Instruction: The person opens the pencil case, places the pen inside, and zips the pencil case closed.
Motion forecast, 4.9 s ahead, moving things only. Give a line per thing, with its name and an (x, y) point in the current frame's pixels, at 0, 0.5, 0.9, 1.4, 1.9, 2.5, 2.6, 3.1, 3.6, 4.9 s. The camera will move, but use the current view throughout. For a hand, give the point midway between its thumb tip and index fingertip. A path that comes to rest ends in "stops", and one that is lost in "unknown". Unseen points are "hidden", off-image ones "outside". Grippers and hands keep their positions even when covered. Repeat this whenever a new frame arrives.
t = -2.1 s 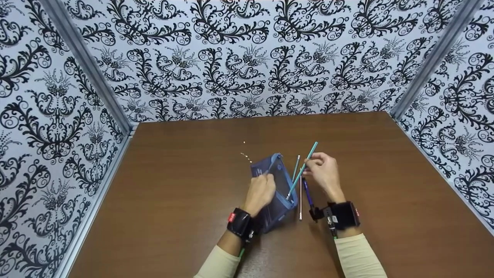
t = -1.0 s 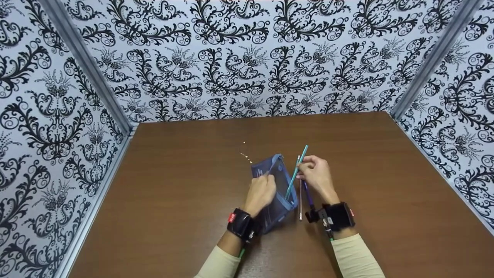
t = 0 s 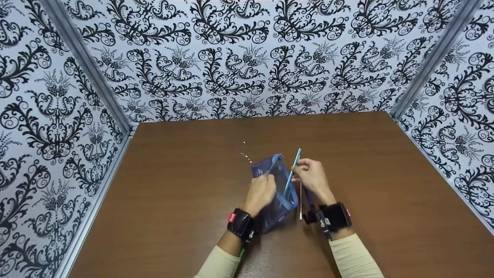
light blue pen: (293, 172) (291, 173) (289, 174) (288, 174) (287, 175) (285, 177) (285, 177) (282, 177) hidden hidden
right hand: (295, 168) (294, 169) (292, 170) (291, 172) (289, 174) (287, 176) (287, 176) (284, 178) (283, 178) (301, 177)

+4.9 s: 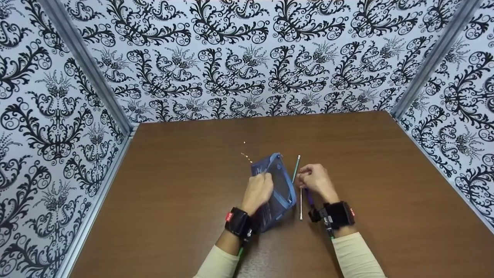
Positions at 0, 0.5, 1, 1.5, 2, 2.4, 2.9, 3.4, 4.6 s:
right hand: (301, 177) (297, 183) (295, 187) (299, 193) (298, 192) (298, 192) (298, 190) (300, 186) (302, 174)

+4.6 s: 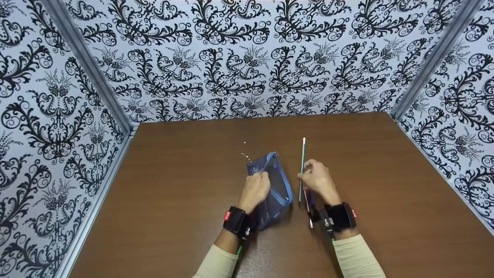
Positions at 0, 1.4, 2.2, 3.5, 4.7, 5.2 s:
teal and white striped pencil: (302, 171) (295, 173) (292, 181) (288, 182) (290, 182) (293, 169)
right hand: (302, 174) (297, 176) (293, 183) (289, 184) (291, 183) (295, 171)

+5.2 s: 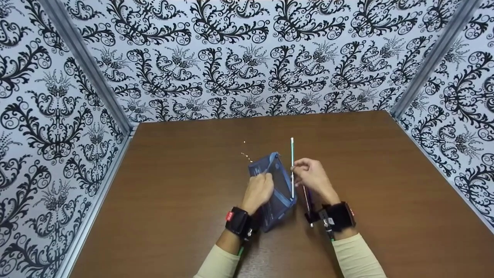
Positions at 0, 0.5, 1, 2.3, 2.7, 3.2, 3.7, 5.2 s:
teal and white striped pencil: (293, 168) (287, 170) (283, 173) (280, 177) (278, 177) (277, 177) hidden hidden
right hand: (295, 170) (289, 177) (285, 182) (282, 187) (280, 187) (280, 187) (279, 189) (302, 181)

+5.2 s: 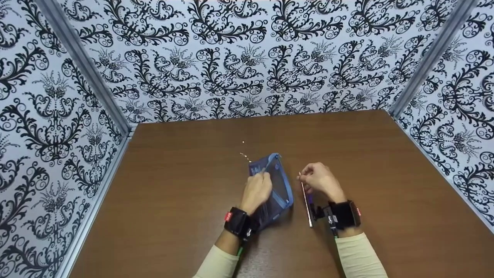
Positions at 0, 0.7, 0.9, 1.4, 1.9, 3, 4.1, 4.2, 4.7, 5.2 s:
purple and black pen: (310, 198) (310, 198) (310, 198) (309, 195) (309, 195) (310, 193) (309, 188) (309, 188) (307, 184) (305, 178)
right hand: (301, 181) (311, 185) (311, 187) (313, 190) (312, 190) (311, 188) (309, 179) (308, 178) (309, 173) (310, 167)

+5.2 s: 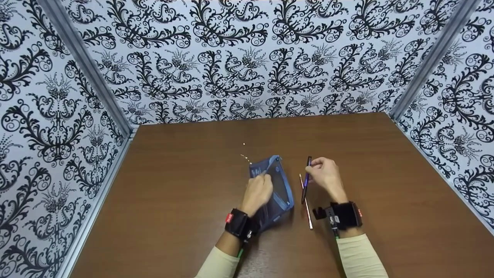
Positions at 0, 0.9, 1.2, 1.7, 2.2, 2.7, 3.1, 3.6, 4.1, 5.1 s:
purple and black pen: (306, 180) (305, 173) (302, 172) (297, 175) (290, 177) (287, 178) (286, 179) (285, 178) hidden hidden
right hand: (311, 169) (313, 164) (310, 164) (304, 165) (297, 169) (293, 170) (291, 170) (289, 173) (287, 176) (286, 177)

